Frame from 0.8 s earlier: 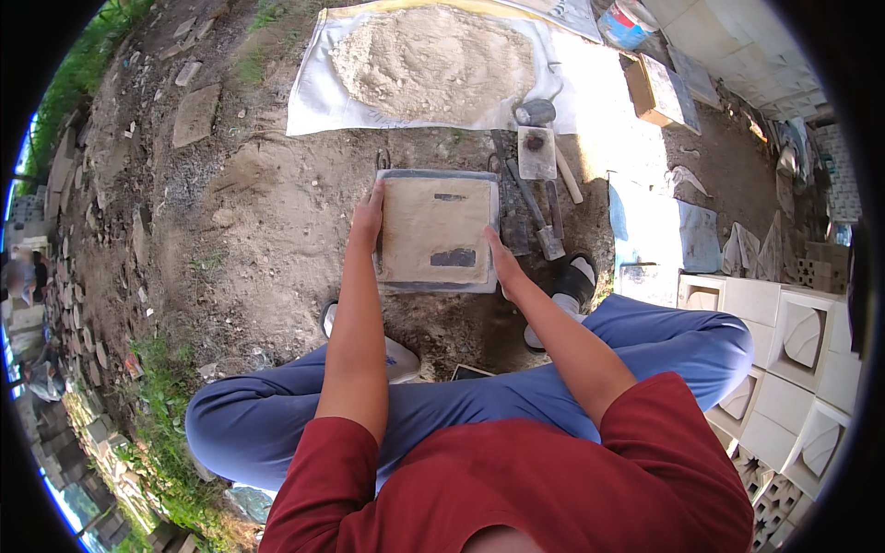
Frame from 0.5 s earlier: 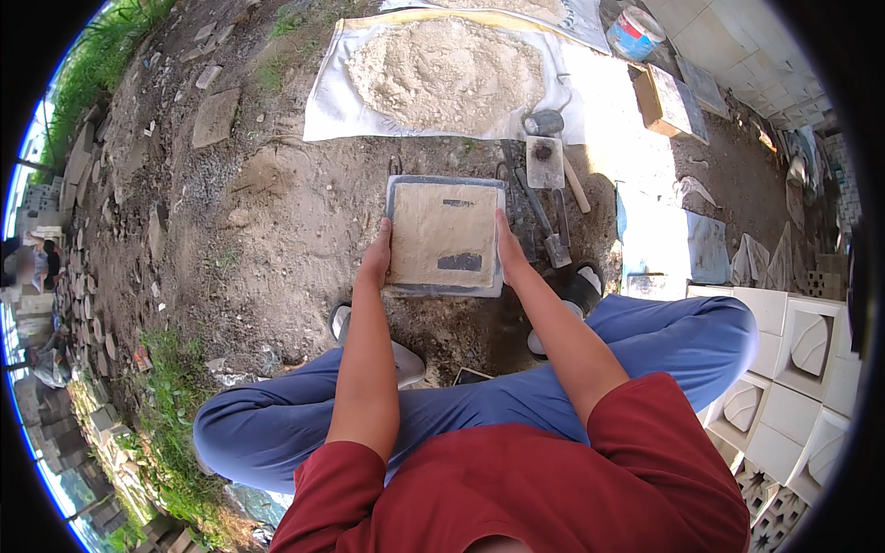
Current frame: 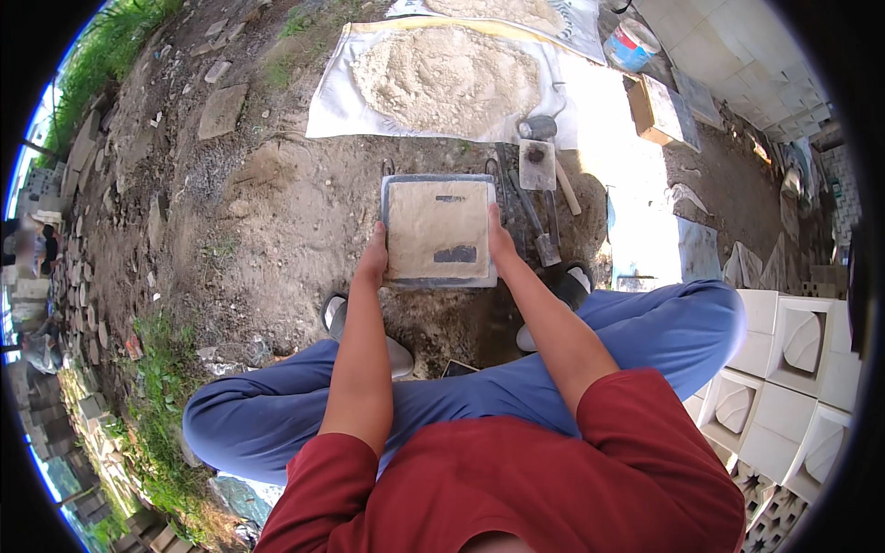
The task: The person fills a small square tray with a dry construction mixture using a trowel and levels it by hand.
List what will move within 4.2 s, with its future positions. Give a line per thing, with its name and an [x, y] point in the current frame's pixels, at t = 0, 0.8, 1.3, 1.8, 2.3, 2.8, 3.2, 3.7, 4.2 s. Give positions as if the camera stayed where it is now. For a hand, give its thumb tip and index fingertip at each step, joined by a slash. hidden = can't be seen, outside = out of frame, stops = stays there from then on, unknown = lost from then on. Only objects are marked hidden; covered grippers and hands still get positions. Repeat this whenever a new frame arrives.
left hand: [384, 221]/[396, 235] [383, 229]/[392, 245] [382, 226]/[389, 237] [377, 228]/[382, 250] [376, 230]/[378, 250] [376, 235]/[380, 261] [377, 237]/[390, 247] [378, 254]/[393, 267] [371, 270]/[382, 278]
right hand: [496, 207]/[485, 231] [496, 210]/[482, 233] [500, 215]/[476, 230] [504, 226]/[485, 241] [491, 229]/[477, 249] [493, 237]/[484, 260] [492, 235]/[488, 256] [491, 223]/[494, 245] [486, 199]/[489, 213]

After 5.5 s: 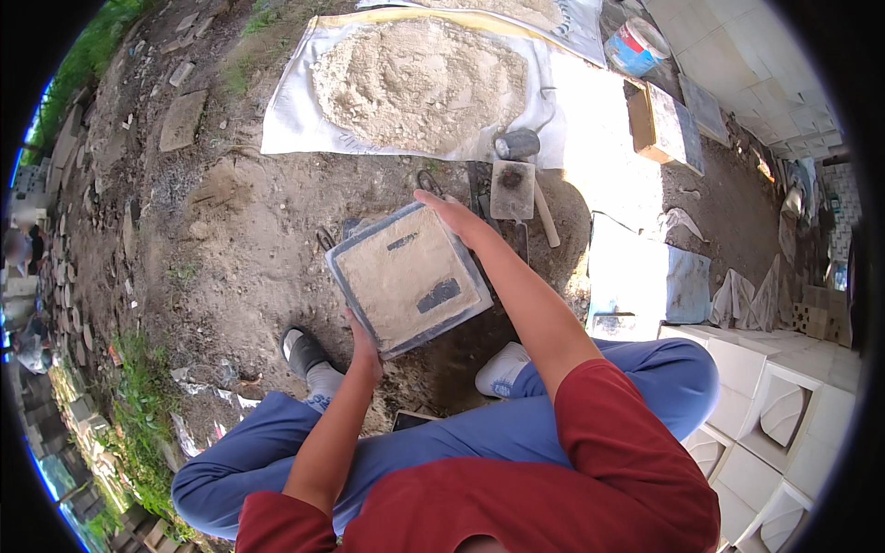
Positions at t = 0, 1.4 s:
right hand: [420, 193]/[441, 205] [433, 211]/[433, 230]

